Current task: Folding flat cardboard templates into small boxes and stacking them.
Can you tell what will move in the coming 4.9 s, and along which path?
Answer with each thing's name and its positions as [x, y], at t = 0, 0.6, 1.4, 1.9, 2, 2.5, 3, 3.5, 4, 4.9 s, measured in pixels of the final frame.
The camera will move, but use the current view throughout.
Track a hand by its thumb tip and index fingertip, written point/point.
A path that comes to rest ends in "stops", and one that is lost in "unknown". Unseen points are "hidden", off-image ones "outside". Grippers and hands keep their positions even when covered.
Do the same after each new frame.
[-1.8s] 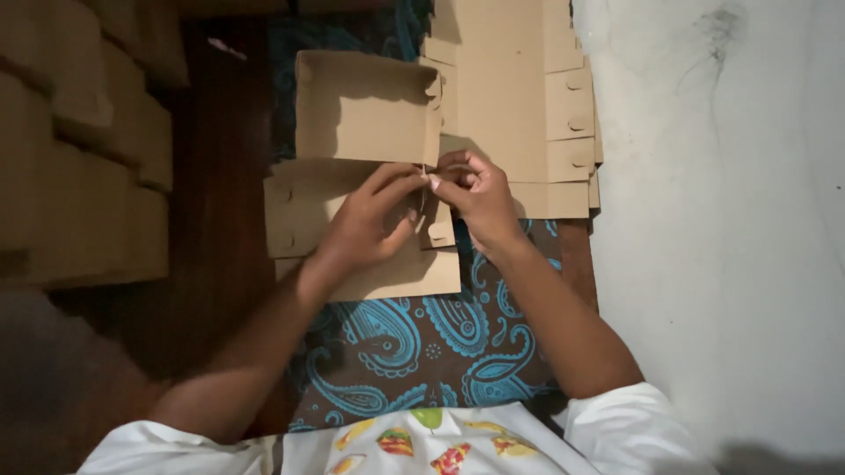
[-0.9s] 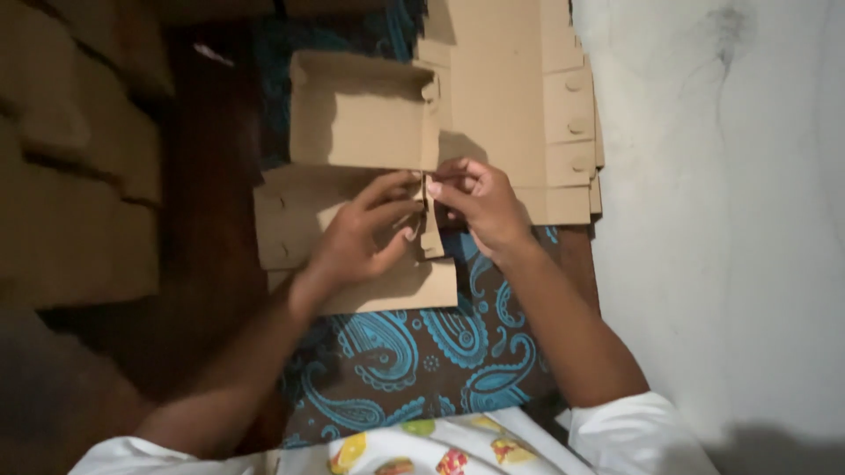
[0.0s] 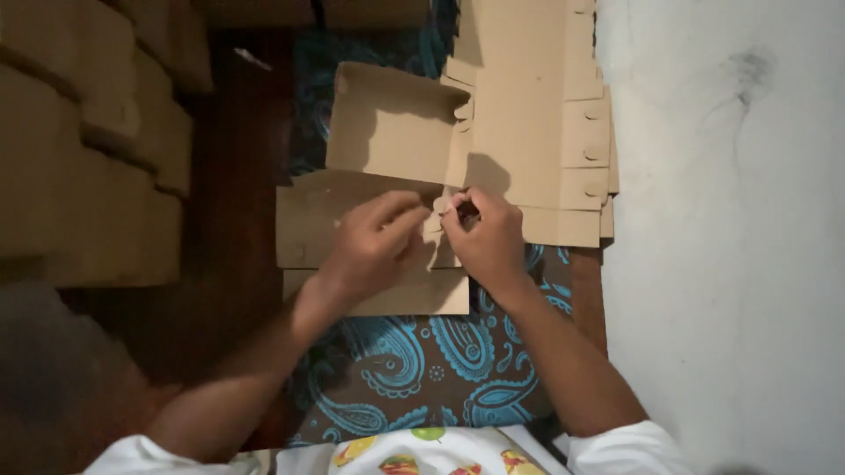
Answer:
left hand: [420, 224]/[426, 220] [321, 202]/[318, 184] [344, 223]/[346, 206] [303, 202]/[298, 183] [302, 205]/[301, 185] [304, 197]/[303, 176] [315, 203]/[325, 196] [322, 205]/[324, 190] [319, 200]/[315, 181] [311, 196]/[297, 167]
right hand: [453, 206]/[459, 210] [455, 207]/[459, 212] [379, 235]/[367, 209] [345, 242]/[342, 210] [344, 240]/[341, 207] [334, 247]/[330, 222] [336, 254]/[330, 229] [337, 253]/[331, 197] [335, 250]/[332, 203] [346, 241]/[342, 192]

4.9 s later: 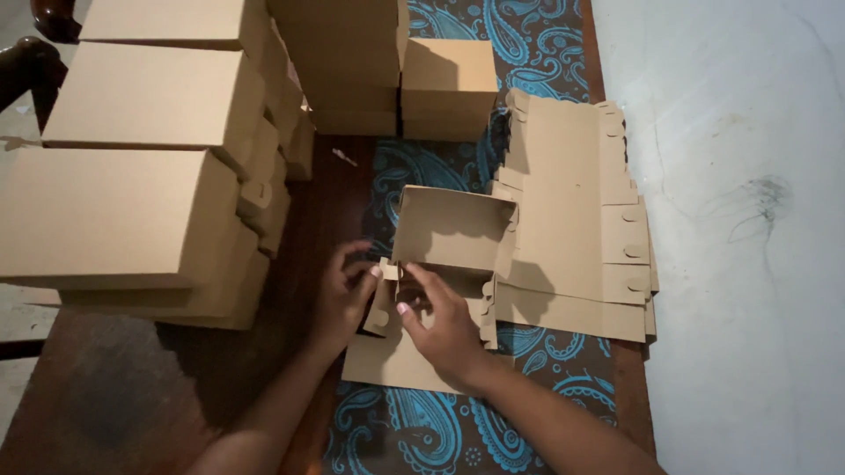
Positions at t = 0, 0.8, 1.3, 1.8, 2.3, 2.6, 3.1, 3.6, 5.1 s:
small brown cardboard box with scalloped lid: [444, 274] [446, 276] [443, 278] [440, 276] [439, 277] [444, 279] [440, 288] [424, 301] [425, 297]
left hand: [378, 270]/[368, 245] [383, 273]/[380, 259] [389, 275]/[388, 263] [397, 274]/[393, 264] [402, 276]/[392, 259] [396, 277]/[387, 256] [384, 285]/[375, 269] [491, 369]/[480, 354] [484, 381]/[474, 395]
right hand: [404, 311]/[405, 269] [406, 305]/[410, 273] [397, 312]/[398, 278] [400, 309]/[395, 279] [394, 323]/[396, 270] [401, 334]/[396, 297] [487, 321]/[484, 303] [482, 326]/[474, 303] [489, 316]/[486, 294]

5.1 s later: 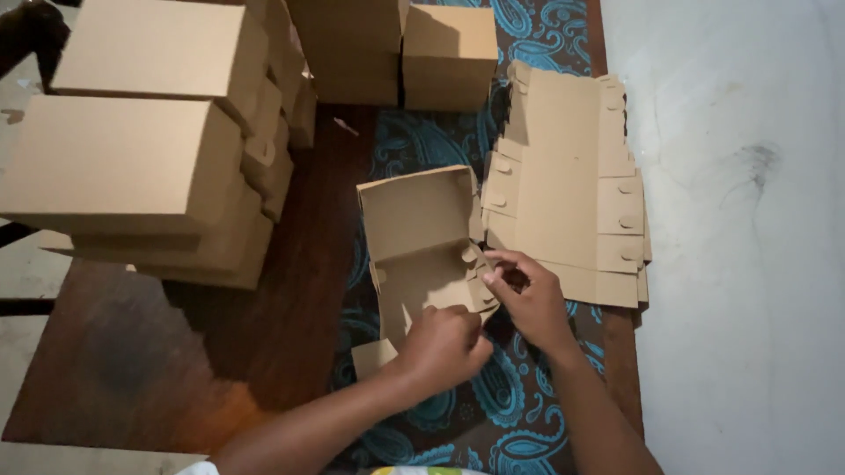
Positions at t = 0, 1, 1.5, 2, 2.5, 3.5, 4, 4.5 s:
small brown cardboard box with scalloped lid: [424, 257] [439, 235] [430, 237] stops
left hand: [479, 337]/[469, 351] [468, 322]/[456, 337] [495, 284]/[486, 284] [489, 279]/[484, 279] [490, 278]/[484, 275] [488, 282]/[481, 274] [481, 298]/[483, 282] [479, 301]/[481, 284]
right hand: [485, 275]/[483, 255] [501, 265]/[504, 248] [494, 285]/[505, 253] [490, 286]/[497, 258] [499, 282]/[496, 262] [492, 288]/[489, 276] [499, 295]/[500, 278] [492, 297]/[496, 277]

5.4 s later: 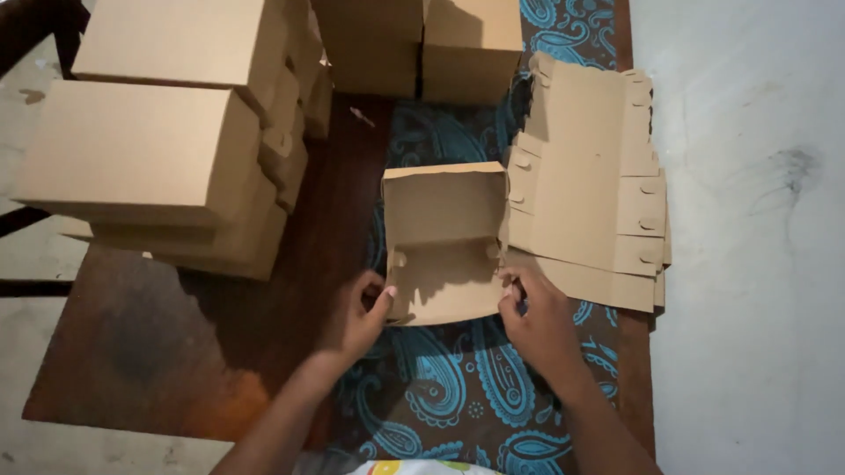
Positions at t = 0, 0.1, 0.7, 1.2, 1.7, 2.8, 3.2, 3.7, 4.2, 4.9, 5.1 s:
small brown cardboard box with scalloped lid: [446, 245] [448, 245] [461, 236] [467, 242] [460, 236] [459, 232] [468, 226] [471, 224] stops
left hand: [395, 289]/[387, 286] [399, 294]/[394, 291] [416, 282]/[405, 282] [416, 286]/[407, 276] [401, 272]/[398, 269] [403, 265]/[402, 258] [415, 267]/[410, 253] [420, 268]/[413, 256] [419, 266]/[410, 253] [404, 276]/[401, 278] [413, 276]/[410, 278]
right hand: [507, 292]/[497, 272] [507, 294]/[498, 276] [420, 325]/[416, 319] [402, 309]/[407, 320] [424, 310]/[412, 290] [426, 297]/[416, 281] [419, 294]/[421, 270] [425, 283]/[419, 263] [426, 285]/[420, 269] stops

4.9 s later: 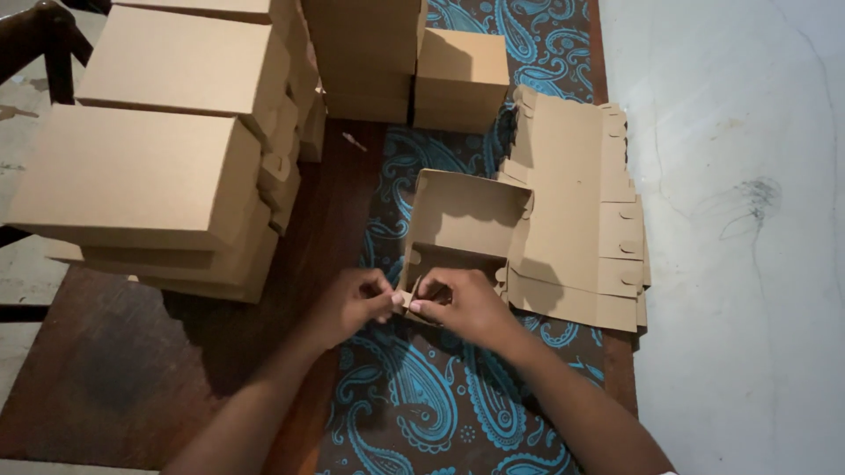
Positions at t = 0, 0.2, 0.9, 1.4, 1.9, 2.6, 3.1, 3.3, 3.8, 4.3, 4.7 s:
small brown cardboard box with scalloped lid: [462, 251] [466, 250] [461, 248] [460, 245] [456, 239] [427, 239] [439, 231] [440, 243] stops
left hand: [396, 299]/[393, 300] [405, 299]/[402, 301] [413, 296]/[401, 306] [404, 296]/[395, 306] [397, 276]/[391, 288] [390, 258]/[374, 247] [403, 263]/[396, 239] [409, 276]/[392, 240] [388, 265]/[385, 244] [381, 262]/[381, 252] [381, 263]/[374, 232]
right hand: [416, 309]/[419, 295] [418, 313]/[414, 296] [418, 307]/[411, 298] [468, 282]/[468, 270] [504, 232]/[527, 177] [476, 244]/[484, 191] [496, 230]/[503, 188] [497, 237]/[489, 210] [489, 263]/[479, 238] [496, 266]/[479, 248] [486, 273]/[474, 257]

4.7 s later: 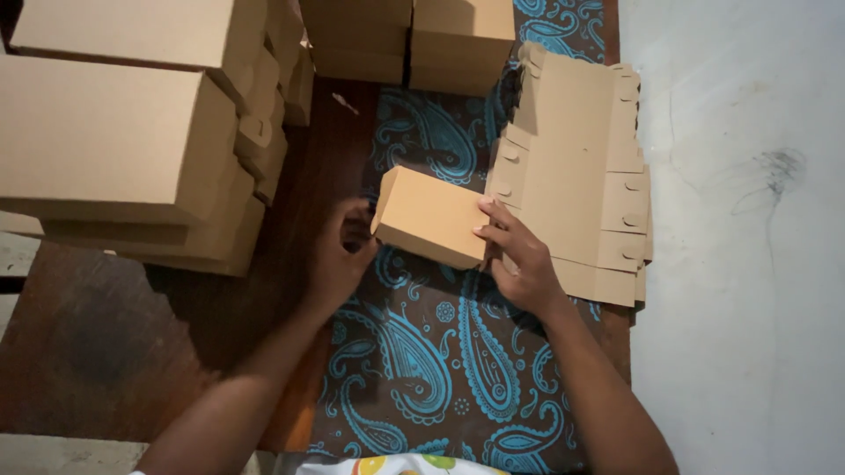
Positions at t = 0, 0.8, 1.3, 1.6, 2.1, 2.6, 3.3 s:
left hand: [376, 238]/[368, 205] [382, 239]/[378, 194] [380, 243]/[380, 195] [378, 242]/[389, 196] [376, 238]/[398, 203] [376, 243]/[396, 201] [391, 239]/[399, 209]
right hand: [486, 250]/[474, 233] [475, 264]/[475, 231] [473, 268]/[475, 233] [471, 276]/[473, 240] [473, 279]/[474, 242] [483, 266]/[472, 242] [477, 253]/[478, 244]

